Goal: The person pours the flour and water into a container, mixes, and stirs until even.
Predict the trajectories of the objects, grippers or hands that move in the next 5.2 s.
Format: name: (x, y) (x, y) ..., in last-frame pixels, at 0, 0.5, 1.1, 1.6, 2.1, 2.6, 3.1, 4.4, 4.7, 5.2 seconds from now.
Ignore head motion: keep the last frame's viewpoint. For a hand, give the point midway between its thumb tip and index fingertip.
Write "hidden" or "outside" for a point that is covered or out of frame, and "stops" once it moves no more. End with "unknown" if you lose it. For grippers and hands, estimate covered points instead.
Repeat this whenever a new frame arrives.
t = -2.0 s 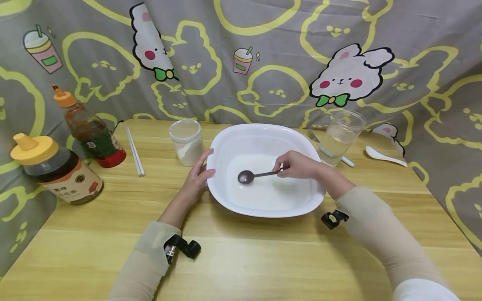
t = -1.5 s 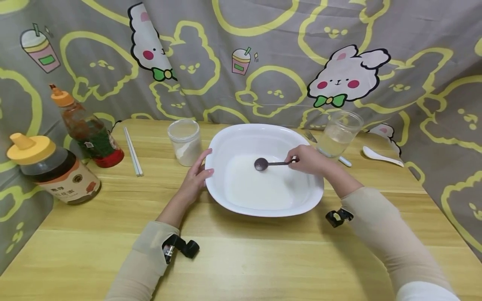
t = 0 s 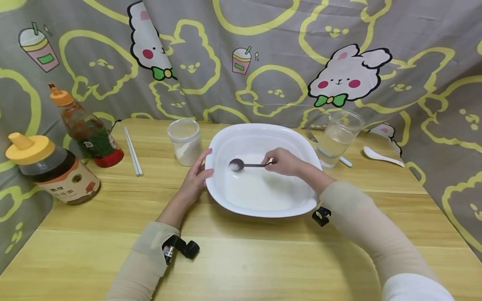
dark brown long-handled spoon: (253, 166) (281, 194) (280, 158) (258, 186) (299, 172) (266, 158) (253, 190) (272, 183) (294, 170) (260, 176)
right hand: (266, 168) (297, 186) (292, 160) (274, 182) (314, 168) (278, 161) (270, 186) (289, 179) (307, 169) (278, 175)

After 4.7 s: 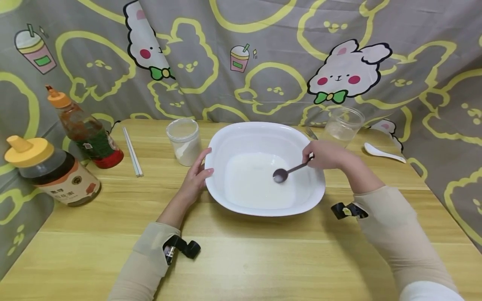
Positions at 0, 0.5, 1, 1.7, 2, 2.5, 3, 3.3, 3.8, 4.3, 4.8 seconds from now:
dark brown long-handled spoon: (294, 168) (259, 175) (289, 160) (270, 177) (285, 168) (261, 172) (279, 174) (273, 168) (278, 174) (262, 168) (287, 168)
right hand: (307, 167) (277, 173) (302, 158) (287, 174) (299, 166) (277, 172) (293, 168) (286, 161) (292, 169) (279, 167) (301, 164)

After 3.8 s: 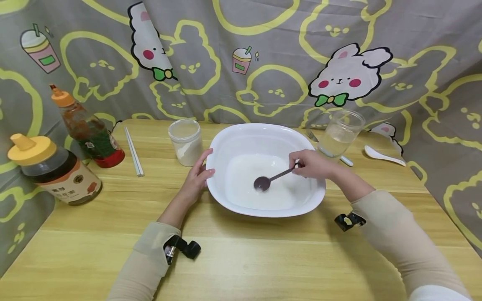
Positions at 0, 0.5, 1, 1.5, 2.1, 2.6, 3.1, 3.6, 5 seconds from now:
dark brown long-handled spoon: (279, 175) (263, 169) (288, 169) (268, 174) (273, 158) (278, 184) (276, 158) (270, 188) (294, 165)
right hand: (293, 171) (280, 168) (302, 165) (286, 171) (288, 159) (295, 178) (290, 159) (287, 181) (309, 164)

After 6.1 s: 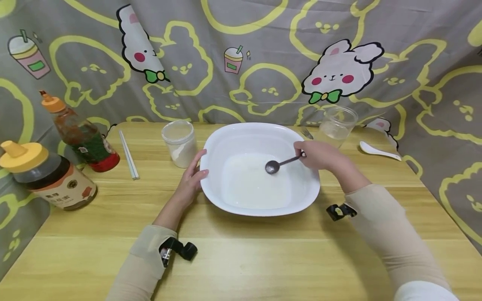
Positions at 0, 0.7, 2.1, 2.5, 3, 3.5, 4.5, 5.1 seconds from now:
dark brown long-handled spoon: (286, 161) (274, 184) (293, 162) (257, 159) (268, 188) (282, 160) (292, 169) (251, 164)
right hand: (300, 160) (289, 178) (307, 159) (272, 160) (285, 182) (295, 158) (307, 163) (265, 165)

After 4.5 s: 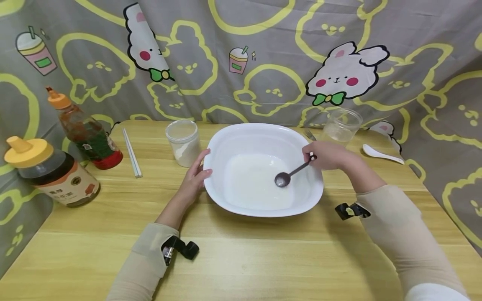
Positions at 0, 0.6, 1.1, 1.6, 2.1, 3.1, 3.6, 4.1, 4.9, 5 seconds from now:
dark brown long-handled spoon: (296, 170) (254, 165) (287, 188) (288, 153) (249, 173) (277, 154) (250, 183) (298, 176) (263, 182) (274, 188)
right hand: (311, 165) (268, 166) (301, 180) (299, 153) (265, 172) (289, 155) (267, 181) (311, 168) (280, 180) (290, 182)

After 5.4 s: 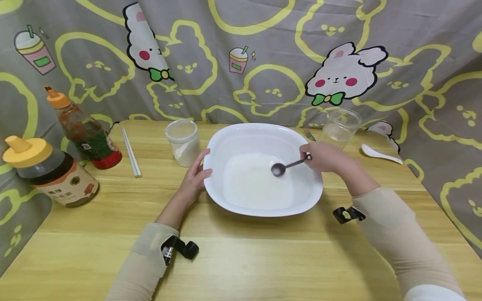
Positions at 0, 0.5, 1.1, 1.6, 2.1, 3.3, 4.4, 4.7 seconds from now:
dark brown long-handled spoon: (291, 164) (264, 185) (281, 158) (271, 187) (288, 157) (285, 157) (289, 161) (268, 165)
right hand: (305, 164) (281, 180) (294, 159) (287, 180) (301, 156) (298, 155) (302, 159) (283, 165)

